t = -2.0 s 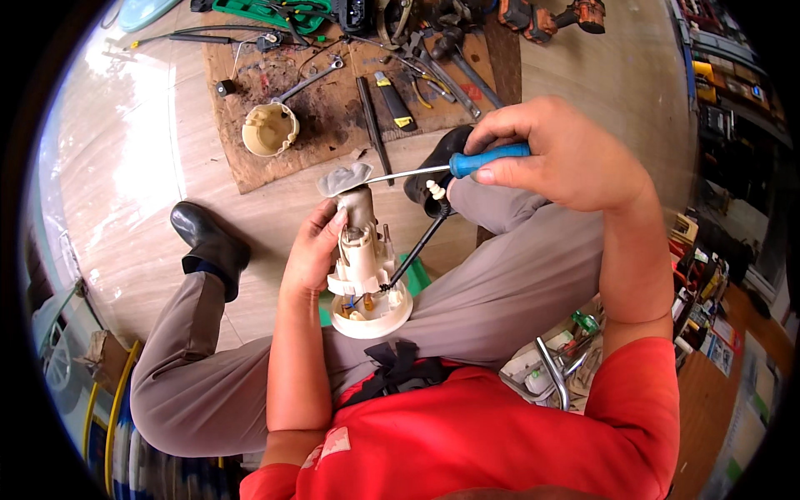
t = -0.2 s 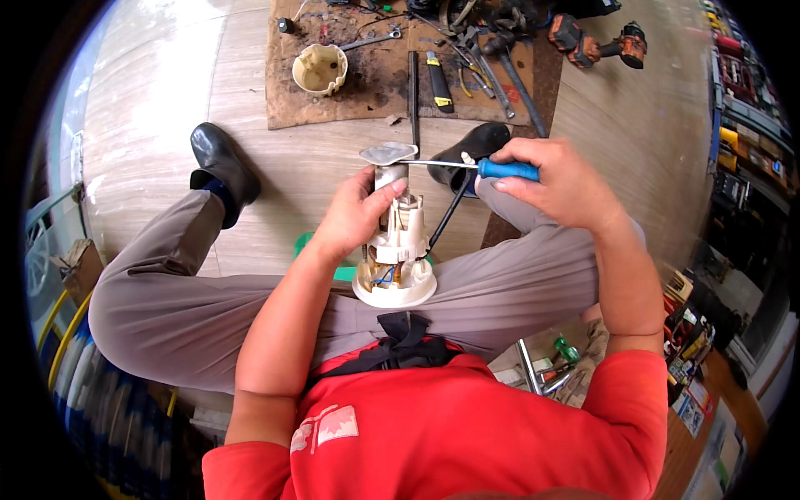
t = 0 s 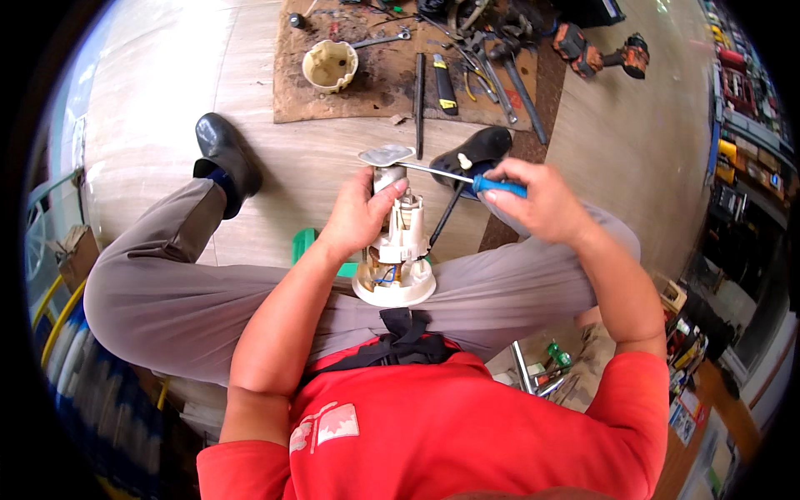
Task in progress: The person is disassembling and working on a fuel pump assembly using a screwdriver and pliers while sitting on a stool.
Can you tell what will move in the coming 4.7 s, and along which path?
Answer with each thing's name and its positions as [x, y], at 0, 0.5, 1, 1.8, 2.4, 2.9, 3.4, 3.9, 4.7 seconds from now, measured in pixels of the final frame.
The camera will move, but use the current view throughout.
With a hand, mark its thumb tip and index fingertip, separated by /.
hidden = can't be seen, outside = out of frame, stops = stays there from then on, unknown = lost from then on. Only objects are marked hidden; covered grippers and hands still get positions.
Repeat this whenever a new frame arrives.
white fuel pump assembly: [396, 235] [398, 230] [405, 236] [396, 235] [404, 242] [396, 242] [398, 234] [399, 236] [404, 210]
blue-handled screwdriver: [479, 184] [476, 187] [506, 171] [464, 202] [506, 191] [477, 211] [490, 205] [478, 204] [607, 169]
gray mesh fuel strainer: [386, 155] [384, 148] [392, 153] [371, 155] [391, 152] [386, 159] [380, 147] [380, 150] [248, 140]
left hand: [404, 183]/[394, 182] [399, 178]/[396, 178] [403, 187]/[415, 183] [394, 185]/[393, 184] [409, 193]/[413, 186] [400, 195]/[395, 190] [397, 187]/[402, 180] [402, 191]/[397, 182] [406, 206]/[396, 164]
right hand: [491, 198]/[493, 184] [488, 202]/[487, 193] [525, 183]/[525, 171] [468, 219]/[478, 212] [520, 208]/[533, 199] [484, 226]/[487, 216] [497, 224]/[503, 215] [485, 221]/[496, 219] [612, 195]/[598, 168]

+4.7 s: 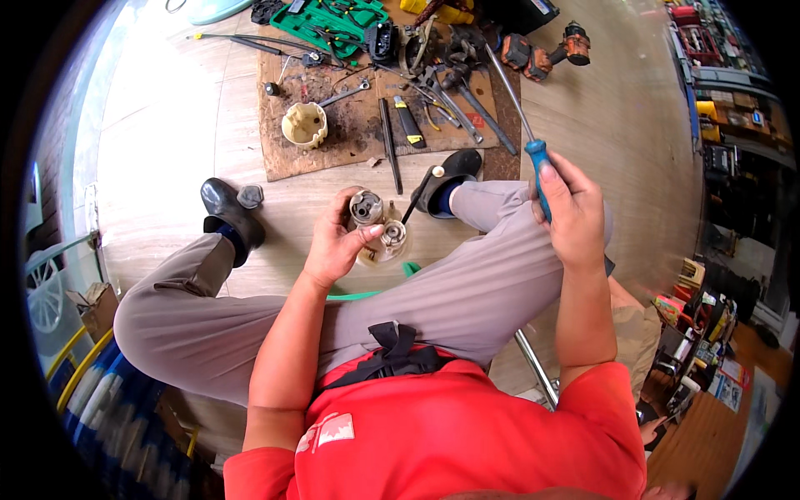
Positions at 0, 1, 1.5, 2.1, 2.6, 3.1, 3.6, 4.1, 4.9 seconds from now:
white fuel pump assembly: [380, 232] [353, 189] [358, 185] [376, 227] [352, 243] [342, 263] [335, 264] [356, 179] [325, 195]
blue-handled screwdriver: [535, 149] [428, 128] [407, 158] [405, 154] [403, 106] [348, 159] [365, 141] [426, 81] [443, 65]
left hand: [381, 229]/[367, 195] [386, 200]/[361, 171] [385, 193]/[359, 165] [381, 190]/[381, 170] [328, 197]/[373, 182] [322, 199]/[374, 204] [324, 211]/[381, 198] [325, 145]/[333, 149] [258, 199]/[251, 197]
right hand: [543, 168]/[531, 152] [426, 143]/[427, 138] [399, 186]/[397, 173] [395, 182]/[397, 170] [399, 143]/[405, 128] [357, 192]/[357, 164] [360, 177]/[355, 157] [407, 90]/[413, 101] [420, 93]/[427, 92]

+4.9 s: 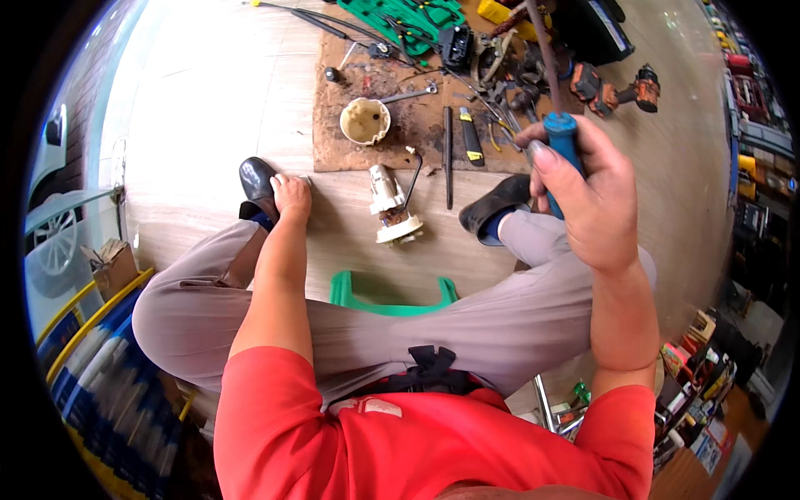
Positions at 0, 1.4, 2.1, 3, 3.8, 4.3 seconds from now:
blue-handled screwdriver: [559, 126] [490, 135] [482, 121] [487, 130] [486, 127] [483, 133]
gray mesh fuel strainer: [304, 182] [414, 185] [399, 165] [412, 174] [404, 172] [403, 178]
left hand: [300, 184]/[293, 180] [425, 173]/[445, 168] [425, 162]/[441, 153] [434, 170]/[431, 161] [429, 167]/[423, 156] [429, 166]/[423, 158]
right hand: [531, 154]/[532, 147] [461, 161]/[467, 159] [455, 142]/[461, 146] [466, 144]/[464, 151] stops

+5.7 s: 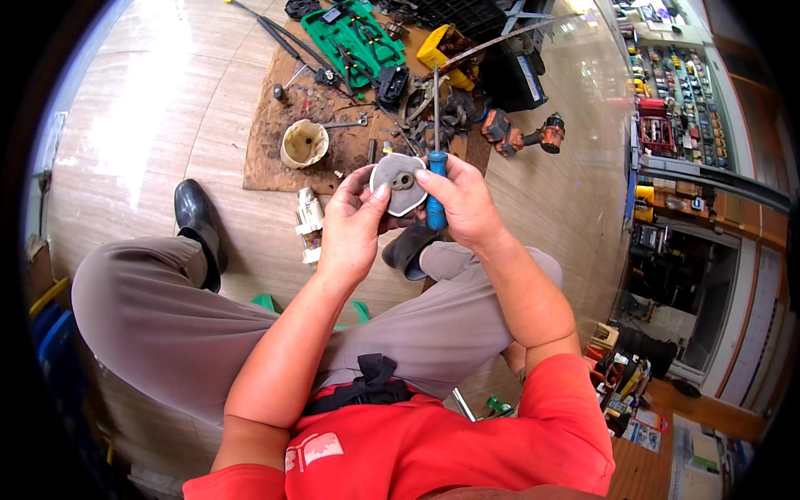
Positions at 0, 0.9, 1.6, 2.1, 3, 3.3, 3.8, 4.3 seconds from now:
blue-handled screwdriver: [438, 159] [438, 156] [430, 160] [434, 158] [447, 169] [444, 162] [461, 161] [443, 161]
gray mesh fuel strainer: [399, 182] [402, 182] [395, 184] [398, 183] [401, 189] [409, 196] [414, 188] [403, 183]
left hand: [385, 182]/[383, 169] [393, 191]/[383, 169] [387, 182]/[381, 170] [387, 184]/[382, 169] [388, 189]/[382, 177] [394, 194]/[392, 185] [397, 194]/[396, 183] [393, 191]/[387, 179]
right hand: [419, 171]/[414, 172] [423, 167]/[415, 169] [415, 169]/[408, 174] [418, 171]/[411, 171] [420, 184]/[425, 182] [421, 174]/[422, 176] [430, 171]/[436, 172] [425, 175]/[419, 170]

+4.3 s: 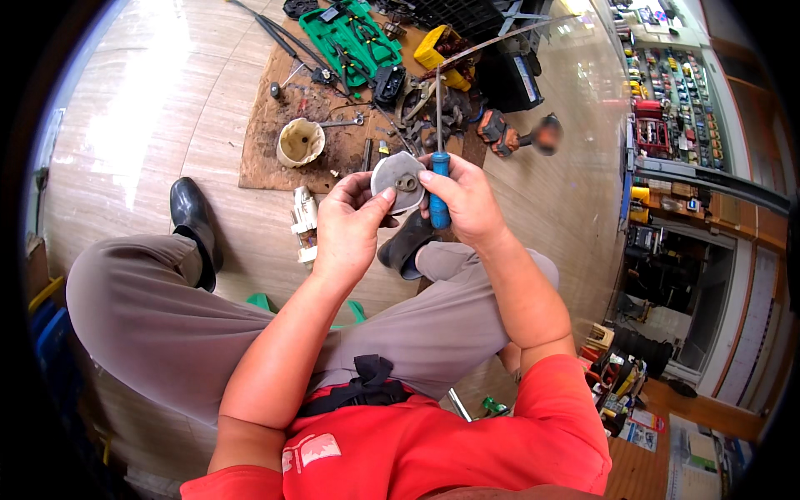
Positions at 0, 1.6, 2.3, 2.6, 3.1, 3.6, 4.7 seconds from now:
blue-handled screwdriver: [440, 159] [422, 165] stops
left hand: [390, 189]/[384, 177] [386, 186]/[381, 175] [383, 184]/[382, 174] [387, 188]/[384, 174] [390, 189]/[389, 175] [374, 179]/[386, 178] [382, 184]/[388, 185]
right hand: [422, 173]/[416, 168] [409, 186]/[404, 174] [410, 185]/[407, 172] [410, 188]/[407, 167] [415, 184]/[407, 163] [407, 189]/[402, 167] [406, 190]/[406, 170]

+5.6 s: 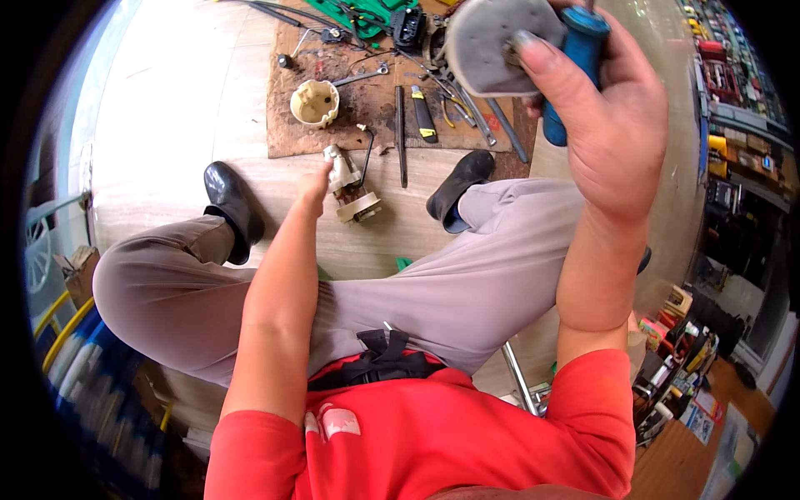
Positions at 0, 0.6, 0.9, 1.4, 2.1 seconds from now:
white fuel pump assembly: [348, 185] [347, 183] [369, 144] [380, 180] [373, 181]
blue-handled screwdriver: [584, 31] [572, 29] [574, 11] [541, 38] [443, 86]
gray mesh fuel strainer: [500, 45] [511, 34] [521, 20] [497, 53] [432, 109]
left hand: [332, 159]/[322, 180] [347, 170]/[341, 169] [370, 149]/[359, 134] [382, 210]/[363, 173] [381, 209]/[363, 187]
right hand: [523, 40]/[532, 6] [522, 29]/[527, 11] [533, 18]/[538, 5] [506, 52]/[519, 37] [431, 104]/[447, 93]

